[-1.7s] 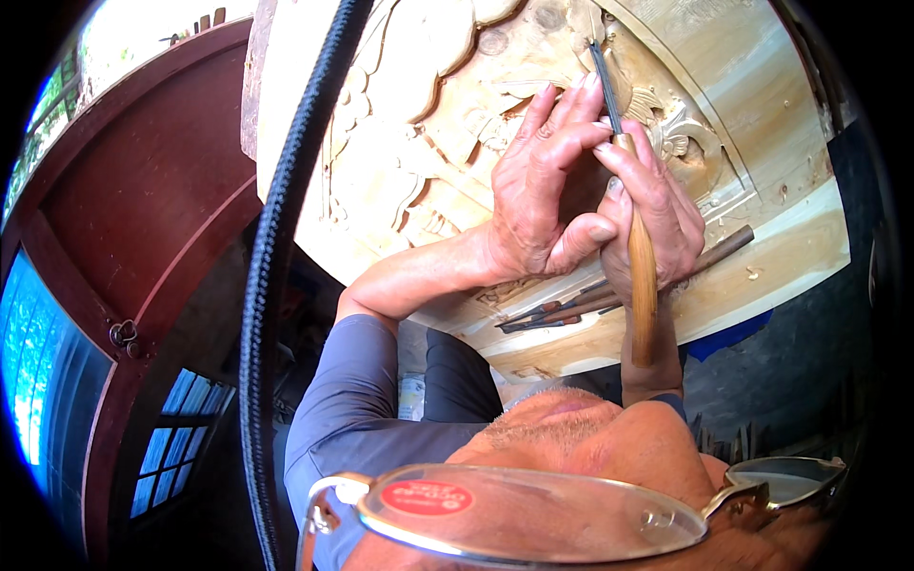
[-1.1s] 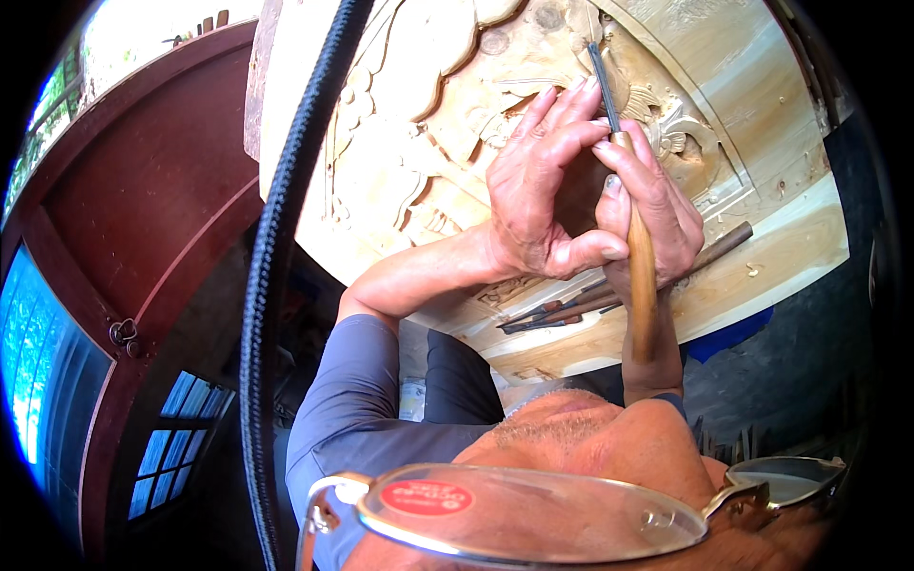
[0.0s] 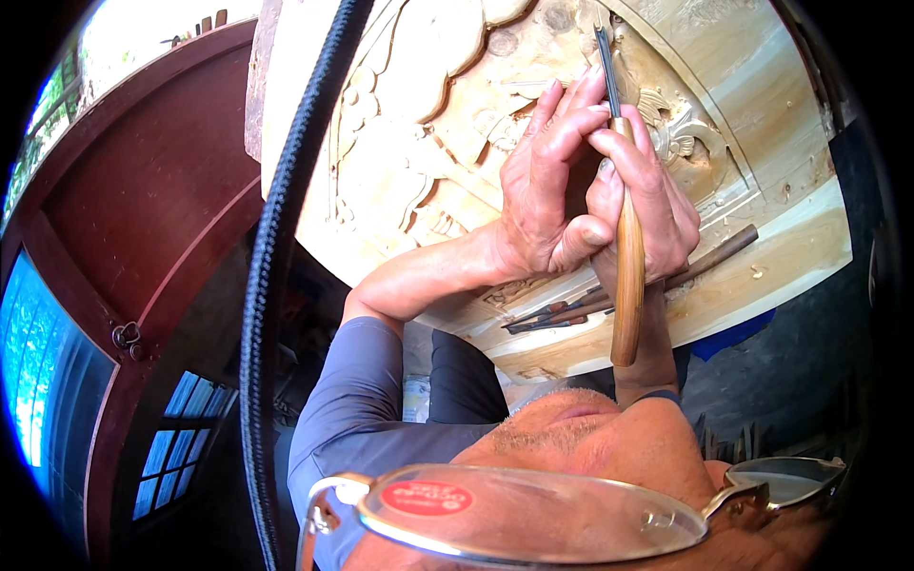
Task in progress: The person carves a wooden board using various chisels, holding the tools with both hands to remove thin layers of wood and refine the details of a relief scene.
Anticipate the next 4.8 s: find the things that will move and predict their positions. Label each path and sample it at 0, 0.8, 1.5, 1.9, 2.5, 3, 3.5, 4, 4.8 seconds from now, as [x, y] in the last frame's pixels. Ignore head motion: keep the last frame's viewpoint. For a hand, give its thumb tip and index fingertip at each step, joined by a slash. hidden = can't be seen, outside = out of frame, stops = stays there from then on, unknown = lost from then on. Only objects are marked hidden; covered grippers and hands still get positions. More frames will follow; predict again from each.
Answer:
chisel with light wooden handle: [628, 194] [636, 196] [633, 190] [636, 189] [633, 184] [631, 176] [749, 194] [719, 149] [741, 142]
left hand: [609, 261]/[597, 107] [615, 278]/[591, 99] [600, 243]/[582, 76] [595, 280]/[579, 80] [608, 270]/[571, 67] [615, 283]/[580, 71] [619, 341]/[661, 199] [649, 312]/[664, 202] [694, 251]/[703, 199]
right hand: [602, 150]/[600, 129] [608, 148]/[607, 124] [603, 139]/[602, 115] [606, 138]/[603, 113] [601, 127]/[598, 105] [606, 128]/[603, 107] [738, 141]/[749, 112] [708, 98]/[729, 79] [733, 105]/[757, 78]

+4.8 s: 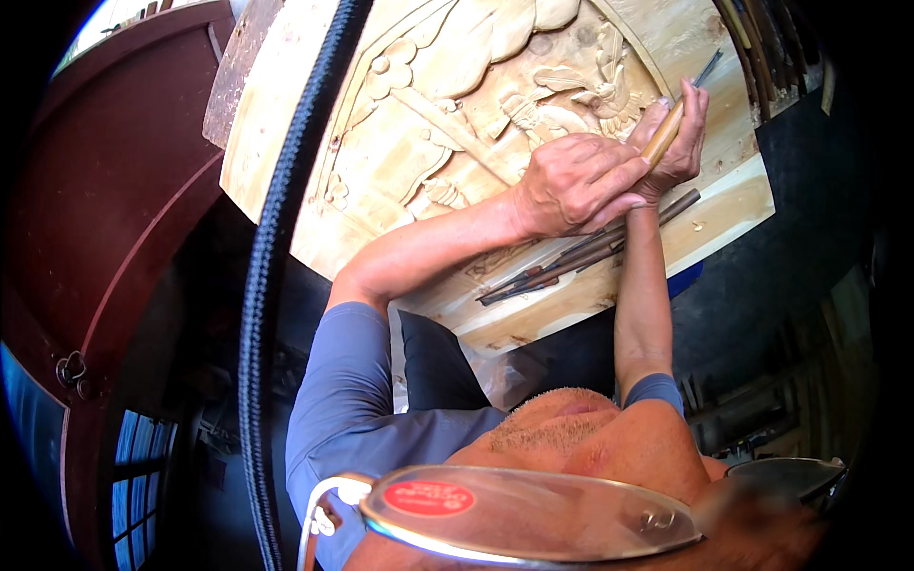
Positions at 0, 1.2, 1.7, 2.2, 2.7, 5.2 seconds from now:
chisel with light wooden handle: [671, 124] [630, 114] [613, 115] [612, 113] [636, 125] hidden
left hand: [642, 200]/[644, 162] [513, 156]/[490, 119] [418, 128]/[376, 103] [418, 123]/[381, 99] [418, 107]/[386, 83] [416, 113]/[378, 86]
right hand: [665, 99]/[683, 78] [633, 90]/[646, 68] [617, 94]/[624, 70] [613, 95]/[621, 73] [628, 98]/[648, 82] [737, 18]/[740, 3]

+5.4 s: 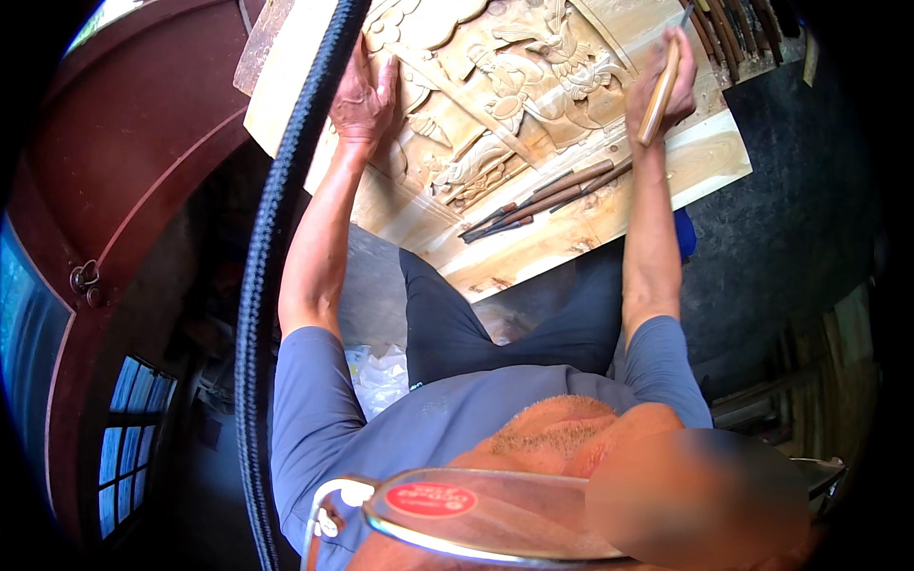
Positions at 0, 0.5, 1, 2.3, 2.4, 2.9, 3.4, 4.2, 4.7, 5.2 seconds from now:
chisel with slim brown wooden handle: [670, 71] [624, 124] [611, 126] [601, 133] [601, 134] [597, 130] [599, 128] [601, 121] [599, 112] [602, 122]
left hand: [399, 59]/[366, 35] [437, 73]/[398, 35] [596, 156]/[580, 84] [596, 173]/[578, 78] [597, 181]/[577, 76] [598, 174]/[577, 74] [597, 173]/[576, 71] [598, 171]/[580, 71] [600, 163]/[579, 66] [596, 164]/[565, 68]
right hand: [658, 40]/[678, 30] [611, 112]/[623, 81] [599, 123]/[605, 93] [583, 116]/[586, 91] [583, 115]/[585, 92] [581, 112]/[585, 89] stops

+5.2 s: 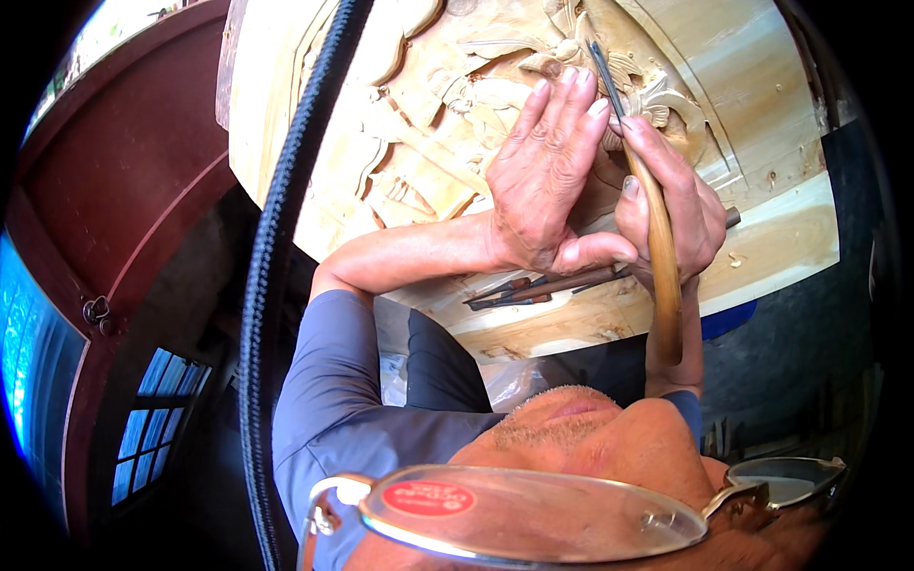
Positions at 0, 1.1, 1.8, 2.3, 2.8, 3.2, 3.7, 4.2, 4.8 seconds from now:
chisel with slim brown wooden handle: [654, 197] [632, 187] [663, 186] [611, 199] [607, 197] [600, 206] [593, 200] [583, 200] [573, 186]
left hand: [634, 262]/[600, 102] [624, 290]/[597, 84] [624, 284]/[613, 114] [603, 235]/[598, 105] [601, 228]/[595, 100] [583, 217]/[586, 83] [576, 204]/[583, 99] [575, 155]/[580, 106] [556, 137]/[573, 99]
right hand: [630, 166]/[634, 130] [606, 150]/[623, 110] [645, 173]/[657, 124] [592, 174]/[608, 135] [592, 169]/[608, 131] [586, 164]/[604, 124] [578, 168]/[594, 131] [574, 157]/[593, 128] [559, 145]/[579, 120]

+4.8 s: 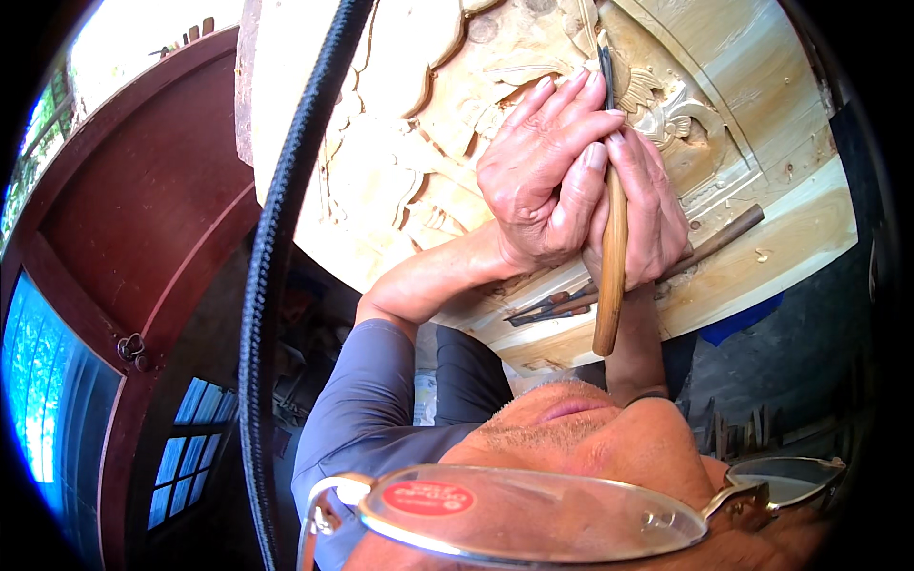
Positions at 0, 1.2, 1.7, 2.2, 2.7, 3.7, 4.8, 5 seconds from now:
chisel with slim brown wooden handle: [617, 198] [614, 215] [602, 210] [586, 194] [587, 205] [567, 201] [627, 215] [625, 214]
left hand: [598, 151]/[611, 113] [572, 196]/[599, 121] [600, 226]/[591, 112] [568, 188]/[579, 98] [508, 205]/[576, 113] [553, 184]/[565, 98] [634, 238]/[597, 136] [633, 237]/[596, 135]
right hand: [600, 158]/[619, 133] [596, 178]/[612, 143] [585, 173]/[604, 136] [571, 150]/[592, 116] [571, 174]/[592, 134] [552, 155]/[578, 119] [608, 184]/[616, 152] [608, 183]/[615, 150]

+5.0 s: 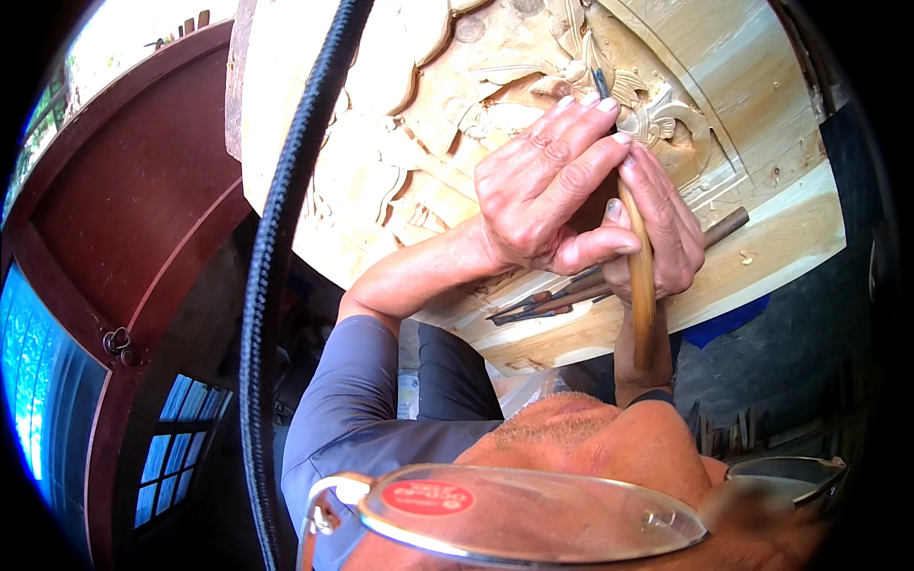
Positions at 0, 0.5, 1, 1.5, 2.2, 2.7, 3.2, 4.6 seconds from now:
chisel with slim brown wooden handle: [634, 216] [641, 229] [629, 219] [618, 208] [684, 217] [631, 231] [613, 231] [628, 218]
left hand: [641, 238]/[611, 139] [639, 279]/[610, 128] [632, 232]/[606, 124] [620, 216]/[600, 110] [644, 246]/[638, 147] [623, 280]/[606, 139] [621, 276]/[595, 141] [629, 280]/[606, 133]
right hand: [617, 186]/[627, 155] [617, 182]/[623, 150] [608, 173]/[616, 146] [598, 164]/[611, 135] [687, 214]/[675, 156] [614, 216]/[636, 172] [596, 206]/[620, 170] [609, 187]/[632, 153]

